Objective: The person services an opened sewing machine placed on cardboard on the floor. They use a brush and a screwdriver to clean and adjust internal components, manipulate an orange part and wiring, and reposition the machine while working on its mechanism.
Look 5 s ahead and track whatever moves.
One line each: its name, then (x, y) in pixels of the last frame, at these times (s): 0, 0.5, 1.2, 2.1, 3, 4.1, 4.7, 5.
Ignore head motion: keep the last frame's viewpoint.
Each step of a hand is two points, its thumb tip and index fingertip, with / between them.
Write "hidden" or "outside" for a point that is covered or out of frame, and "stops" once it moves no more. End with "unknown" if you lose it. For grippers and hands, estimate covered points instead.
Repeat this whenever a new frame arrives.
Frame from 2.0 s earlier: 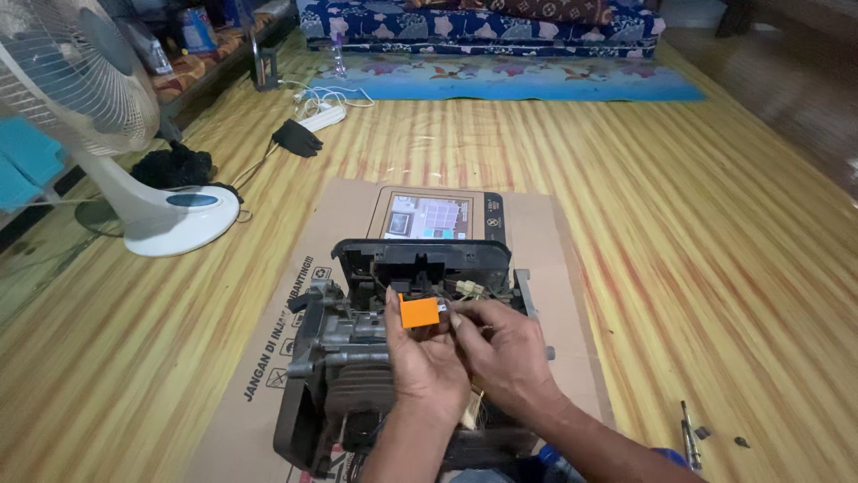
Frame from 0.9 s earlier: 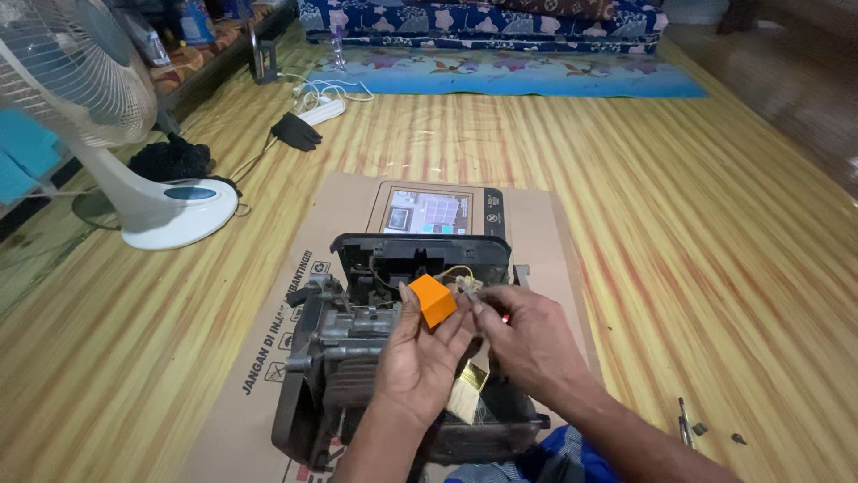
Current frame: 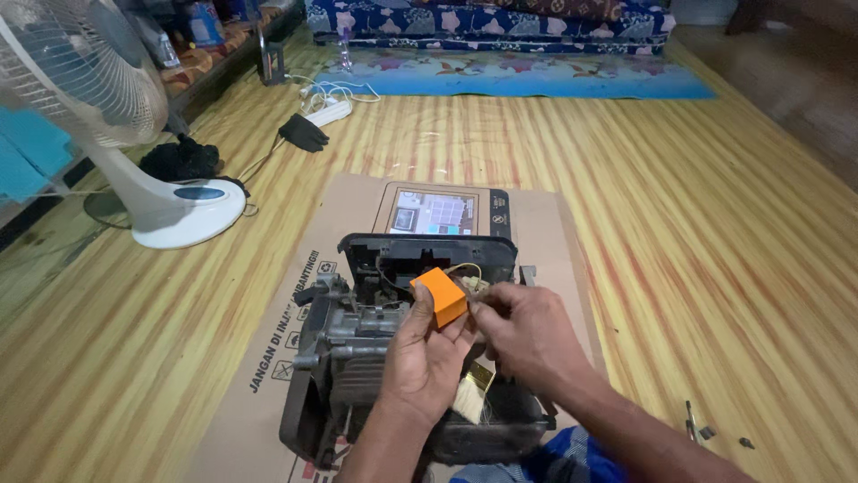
orange box-shaped capacitor: (441, 297) (422, 298) (427, 289) (420, 286) (416, 294) (411, 311) stops
thin dark metal blade: (479, 302) (467, 307) (462, 290) (439, 280) (450, 315) (413, 276) stops
left hand: (414, 290)/(442, 280) (393, 291)/(424, 282) (402, 277)/(430, 272) (395, 265)/(440, 288) (390, 265)/(425, 280) (383, 285)/(413, 286) stops
right hand: (479, 304)/(477, 313) (465, 308)/(462, 316) (468, 295)/(464, 312) (446, 289)/(435, 292) (438, 272)/(428, 269) (426, 291)/(426, 284) (432, 291)/(432, 285) (427, 291)/(424, 279)

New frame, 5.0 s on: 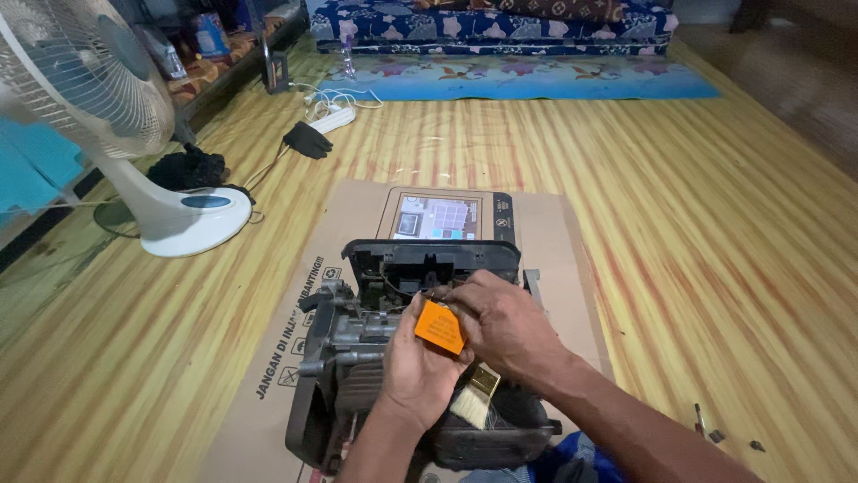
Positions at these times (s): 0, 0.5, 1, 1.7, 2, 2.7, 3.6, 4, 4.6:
orange box-shaped capacitor: (441, 327) (443, 323) (439, 318) (441, 329) (444, 345) (443, 336) (467, 386) (481, 417) (481, 417)
thin dark metal blade: (441, 295) (449, 289) (451, 289) (469, 294) (534, 291) hidden hidden hidden hidden
yellow wires with metal terminal: (478, 321) (478, 321) (478, 321) (478, 321) (478, 321) (478, 321) (492, 363) (567, 438) (622, 422)
left hand: (414, 297)/(444, 299) (415, 295)/(445, 297) (403, 291)/(444, 299) (405, 305)/(439, 307) (427, 321)/(442, 306) (428, 312)/(439, 302) (476, 364)/(472, 353) (563, 449)/(556, 418) (604, 413)/(602, 401)
right hand: (455, 307)/(450, 296) (463, 298)/(458, 289) (461, 302)/(460, 289) (478, 298)/(478, 291) (507, 292)/(508, 295) (506, 311)/(504, 315) (508, 375)/(503, 360) (559, 451)/(546, 434) (618, 432)/(661, 453)

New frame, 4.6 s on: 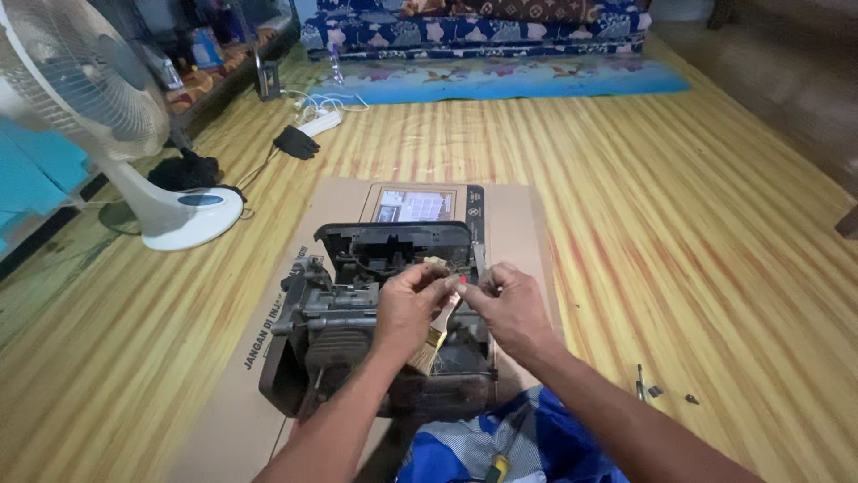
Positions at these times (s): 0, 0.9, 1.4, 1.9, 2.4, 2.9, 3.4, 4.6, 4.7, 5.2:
thin dark metal blade: hidden hidden (464, 278) (448, 293) (429, 310) (423, 279) (408, 276) (452, 232) stops
yellow wires with metal terminal: (453, 279) (423, 278) (416, 280) (403, 271) (399, 270) (387, 258) (378, 254) (383, 237) stops
left hand: (449, 280)/(453, 277) (418, 286)/(427, 277) (410, 258)/(391, 266) (386, 264)/(395, 276) (386, 254)/(395, 266) (381, 246)/(390, 257) (378, 263)/(385, 247) (386, 243)/(389, 237) stops
right hand: (453, 288)/(484, 304) (433, 285)/(431, 296) (427, 290)/(426, 289) (421, 281)/(424, 272) (405, 271)/(406, 271) (420, 259)/(395, 249) (398, 284)/(383, 245) (409, 236)/(409, 230) stops

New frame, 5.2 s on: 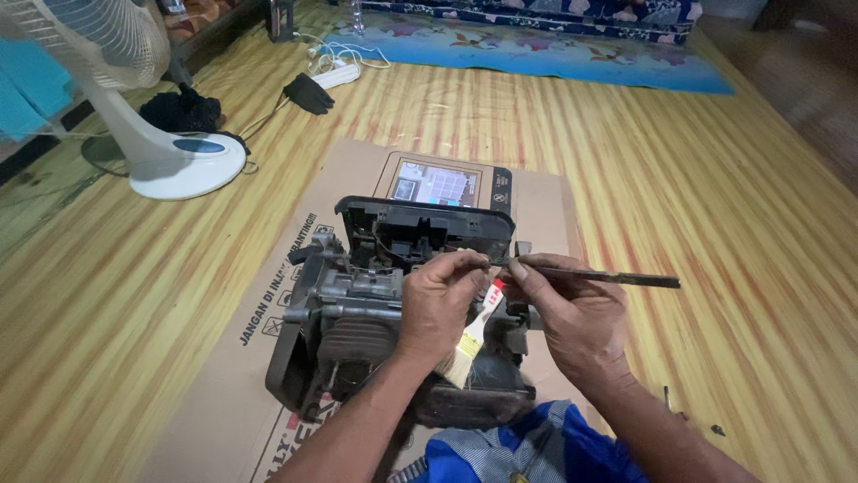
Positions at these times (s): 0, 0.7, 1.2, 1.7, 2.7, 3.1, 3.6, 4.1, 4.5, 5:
thin dark metal blade: (586, 275) (585, 277) (582, 285) (584, 285) (588, 258) (589, 261) (567, 283) (569, 259) (571, 282) (532, 353)
yellow wires with metal terminal: (487, 264) (487, 265) (497, 267) (497, 273) (491, 265) (494, 259) (475, 271) (467, 265) (472, 264) (458, 262)
left hand: (482, 273)/(486, 262) (485, 273)/(488, 263) (492, 274)/(496, 263) (497, 281)/(498, 274) (488, 272)/(491, 266) (494, 268)/(492, 262) (478, 279)/(482, 270) (468, 272)/(467, 270) (469, 273)/(477, 266) (455, 272)/(455, 266)
right hand: (524, 272)/(518, 259) (526, 276)/(522, 261) (519, 285)/(516, 269) (522, 282)/(522, 275) (525, 266)/(522, 262) (529, 268)/(527, 263) (510, 285)/(505, 275) (506, 274)/(505, 269) (507, 283)/(504, 275) (478, 329)/(481, 312)

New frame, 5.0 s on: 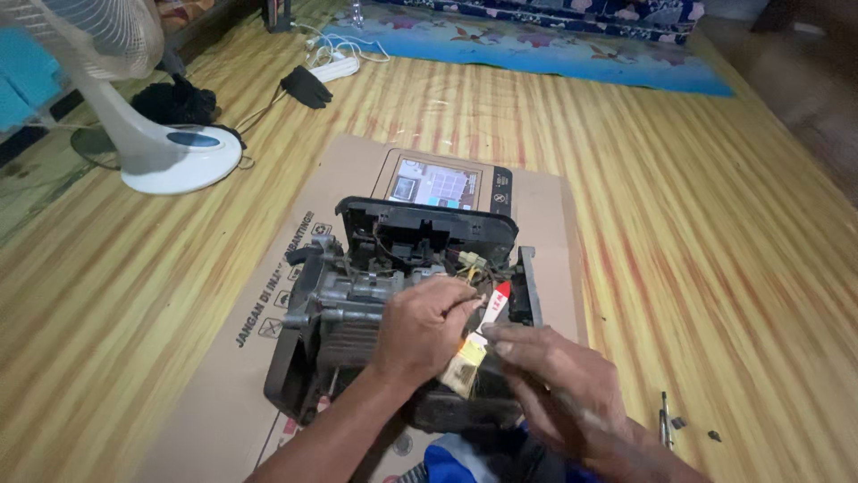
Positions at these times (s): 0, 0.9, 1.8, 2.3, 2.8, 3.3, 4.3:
thin dark metal blade: (560, 396) (588, 327) (608, 288) (607, 300) (592, 308) (583, 329) hidden
left hand: (473, 300)/(473, 294) (483, 308)/(490, 297) (477, 304)/(480, 292) (479, 302)/(480, 291) (480, 301)/(482, 290) (486, 301)/(485, 290) (486, 315)/(487, 307)
right hand: (501, 367)/(505, 349) (515, 324)/(513, 308) (544, 293)/(526, 293) (531, 296)/(524, 291) (525, 308)/(517, 294) (509, 319)/(506, 301) (515, 346)/(506, 327)

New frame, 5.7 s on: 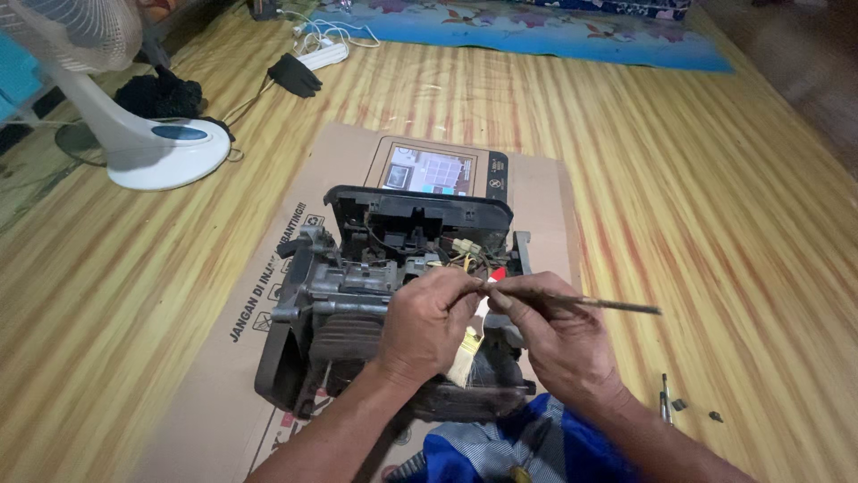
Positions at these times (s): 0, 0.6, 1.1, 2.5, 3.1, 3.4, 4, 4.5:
thin dark metal blade: (574, 298) (578, 294) (573, 292) (556, 305) (572, 284) (568, 297) (559, 306) (577, 286)
left hand: (475, 293)/(478, 285) (475, 291)/(479, 284) (472, 294)/(474, 289) (470, 290)/(466, 290) (455, 288)/(451, 281) (450, 286)/(458, 272) (465, 295)/(465, 284) (453, 281)/(454, 272)

